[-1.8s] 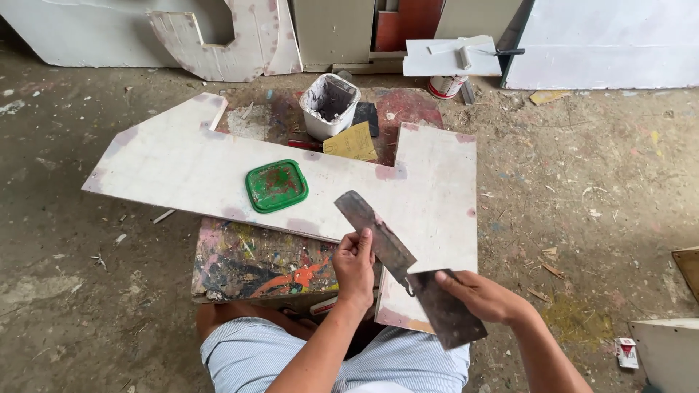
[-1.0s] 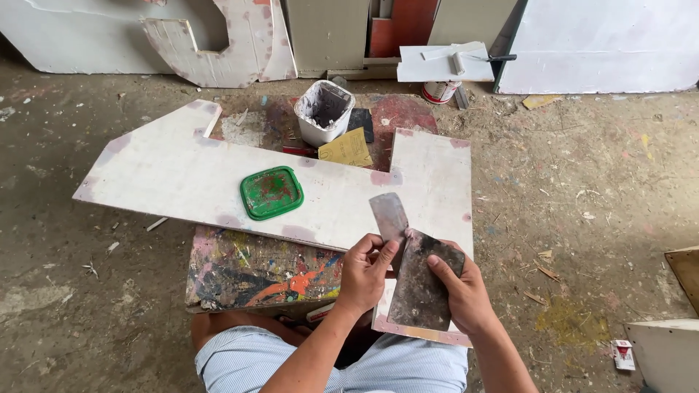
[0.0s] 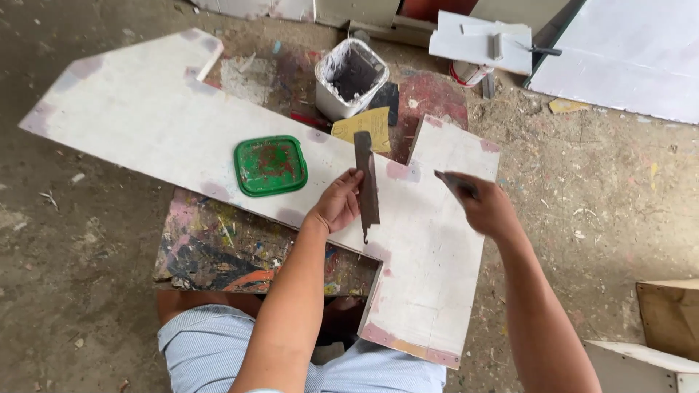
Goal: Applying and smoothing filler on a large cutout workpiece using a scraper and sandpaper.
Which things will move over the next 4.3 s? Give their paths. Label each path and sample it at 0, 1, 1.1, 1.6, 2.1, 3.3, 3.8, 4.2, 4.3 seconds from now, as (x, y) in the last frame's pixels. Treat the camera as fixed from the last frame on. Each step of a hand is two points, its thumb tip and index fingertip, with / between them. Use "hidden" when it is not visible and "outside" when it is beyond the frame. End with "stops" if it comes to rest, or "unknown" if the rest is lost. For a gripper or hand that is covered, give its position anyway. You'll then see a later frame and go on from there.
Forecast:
wide rectangular metal scraper: (457, 188) (427, 162) (428, 158) (441, 170) (439, 182) (437, 172) (436, 189) (432, 174) (430, 173)
right hand: (455, 192)/(443, 175) (434, 167)/(418, 160) (434, 162)/(420, 154) (434, 175)/(414, 167) (432, 189)/(413, 178) (430, 175)/(413, 164) (427, 194)/(410, 182) (429, 178)/(415, 168) (427, 174)/(412, 163)

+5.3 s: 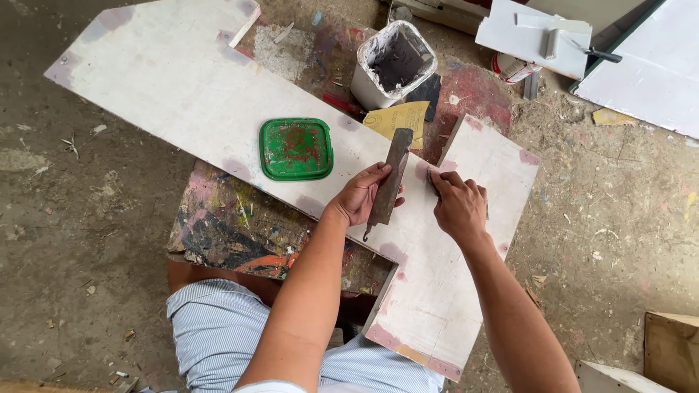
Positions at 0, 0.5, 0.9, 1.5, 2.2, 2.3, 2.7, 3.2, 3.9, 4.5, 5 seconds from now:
long narrow metal scraper blade: (391, 179) (390, 179) (392, 179) (391, 178) (390, 178) (391, 178) (390, 178) (390, 177) (393, 182) (422, 308) (401, 266)
wide rectangular metal scraper: (442, 190) (457, 189) (457, 173) (463, 178) (474, 169) (469, 168) (455, 205) (452, 193) (508, 378) (474, 327) (460, 383)
left hand: (391, 168)/(389, 171) (390, 167)/(388, 170) (391, 168)/(388, 170) (391, 166)/(389, 170) (390, 166)/(389, 169) (390, 166)/(389, 169) (390, 166)/(388, 168) (391, 166)/(390, 169) (390, 174)/(391, 169) (419, 287)/(417, 293) (386, 258)/(381, 264)
right hand: (445, 196)/(432, 179) (455, 190)/(442, 179) (456, 173)/(445, 159) (463, 179)/(449, 166) (474, 169)/(460, 156) (469, 167)/(455, 155) (454, 205)/(437, 199) (456, 204)/(449, 187) (527, 370)/(523, 351) (505, 335)/(483, 290) (472, 362)/(451, 338)

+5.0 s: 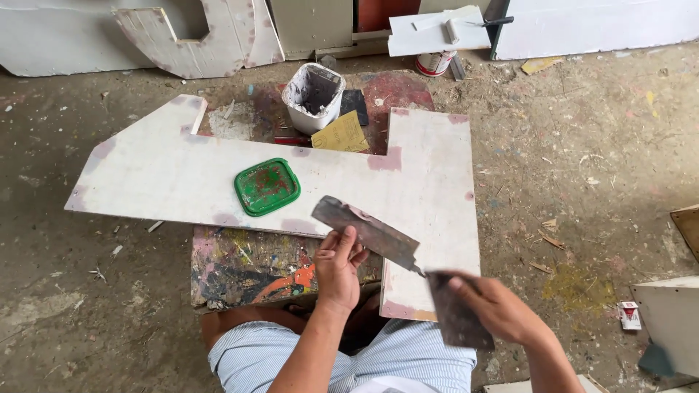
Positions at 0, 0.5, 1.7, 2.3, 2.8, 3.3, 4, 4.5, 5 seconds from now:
long narrow metal scraper blade: (368, 233) (390, 234) (378, 238) (402, 249) (368, 196) (369, 191) (368, 189) stops
wide rectangular metal scraper: (460, 310) (435, 281) (492, 278) (442, 282) (489, 222) (424, 113) (400, 108) (400, 113) (408, 107)
left hand: (352, 230)/(353, 238) (397, 249)/(403, 251) (368, 238)/(372, 250) (408, 252)/(408, 238) (357, 181)/(361, 180) (360, 178)/(361, 173) (360, 175)/(361, 170) stops
right hand: (458, 286)/(441, 279) (441, 264)/(440, 253) (517, 256)/(493, 245) (450, 250)/(438, 247) (508, 215)/(506, 210) (427, 116)/(413, 108) (408, 108)/(396, 107) (412, 118)/(396, 116) (417, 107)/(404, 105)

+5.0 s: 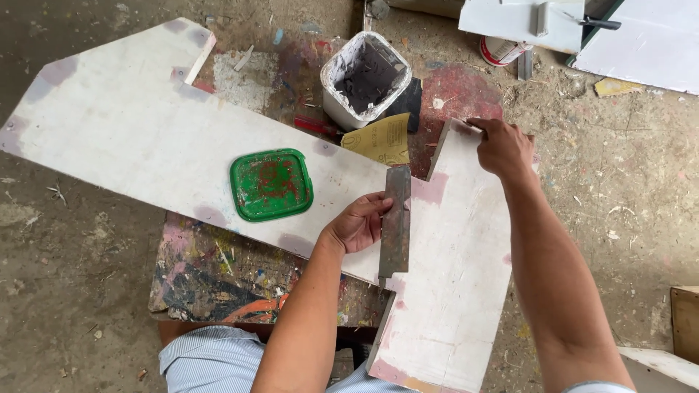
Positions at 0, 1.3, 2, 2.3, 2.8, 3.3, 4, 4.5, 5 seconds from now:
wide rectangular metal scraper: (475, 128) (486, 131) (493, 151) (493, 137) (455, 131) (417, 149) (500, 147) (456, 142) (497, 137)
right hand: (487, 133)/(469, 123) (492, 136)/(475, 124) (480, 150)/(465, 138) (500, 146)/(487, 133) (460, 139)/(459, 137) (431, 139)/(421, 135) (505, 158)/(494, 140) (463, 153)/(446, 139) (498, 145)/(490, 132)

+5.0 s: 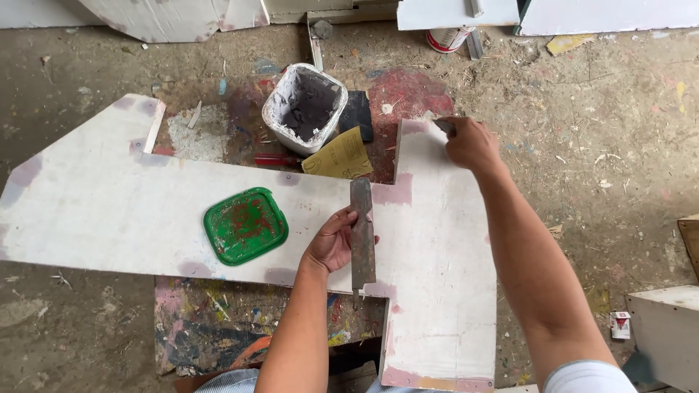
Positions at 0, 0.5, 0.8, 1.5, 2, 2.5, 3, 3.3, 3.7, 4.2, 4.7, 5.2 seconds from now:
long narrow metal scraper blade: (363, 236) (362, 235) (361, 235) (360, 235) (360, 234) (375, 245) (406, 334) (401, 328) (392, 310) (400, 340) (395, 279) (366, 236)
wide rectangular metal scraper: (447, 127) (508, 122) (528, 136) (560, 154) (581, 202) (561, 341) (447, 335) outside (479, 376) (443, 370) (559, 328) (536, 179)
left hand: (359, 215)/(363, 210) (357, 215)/(361, 211) (353, 216)/(359, 213) (352, 215)/(358, 214) (350, 214)/(357, 212) (364, 233)/(361, 234) (399, 319)/(400, 315) (381, 316)/(380, 321) (377, 309)/(377, 313) (416, 365)/(413, 370) (385, 266)/(389, 266) (358, 217)/(362, 211)
right hand: (449, 134)/(440, 123) (512, 129)/(495, 117) (512, 137)/(493, 128) (529, 162)/(506, 130) (575, 228)/(586, 183) (568, 347)/(570, 330) (452, 339)/(437, 343) (467, 382)/(459, 390) (493, 352)/(486, 329) (463, 343)/(454, 329) (598, 332)/(596, 308) (537, 182)/(521, 162)

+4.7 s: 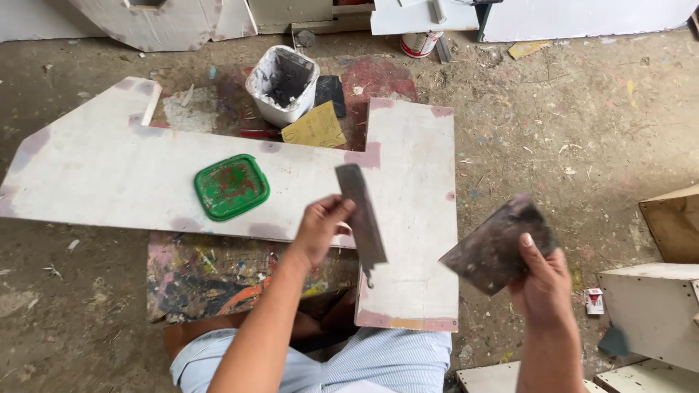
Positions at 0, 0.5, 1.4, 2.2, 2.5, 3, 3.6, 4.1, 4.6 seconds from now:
long narrow metal scraper blade: (362, 217) (340, 194) (339, 199) (338, 195) (340, 196) (339, 193) (339, 194) (338, 190) (342, 197)
wide rectangular metal scraper: (499, 246) (480, 133) (445, 108) (450, 116) (466, 106) (460, 110) (453, 116) (462, 119) (465, 128)
left hand: (351, 204)/(357, 208) (332, 177)/(336, 172) (332, 185)/(337, 178) (333, 179)/(335, 174) (333, 181)/(336, 174) (333, 178)/(337, 171) (332, 180)/(336, 174) (334, 175)/(337, 171) (334, 182)/(338, 176)
right hand: (525, 240)/(528, 228) (481, 135)/(467, 120) (453, 110)/(439, 105) (459, 119)/(439, 114) (472, 108)/(455, 103) (465, 112)/(450, 106) (464, 121)/(449, 112) (468, 120)/(454, 119) (472, 111)/(470, 112)

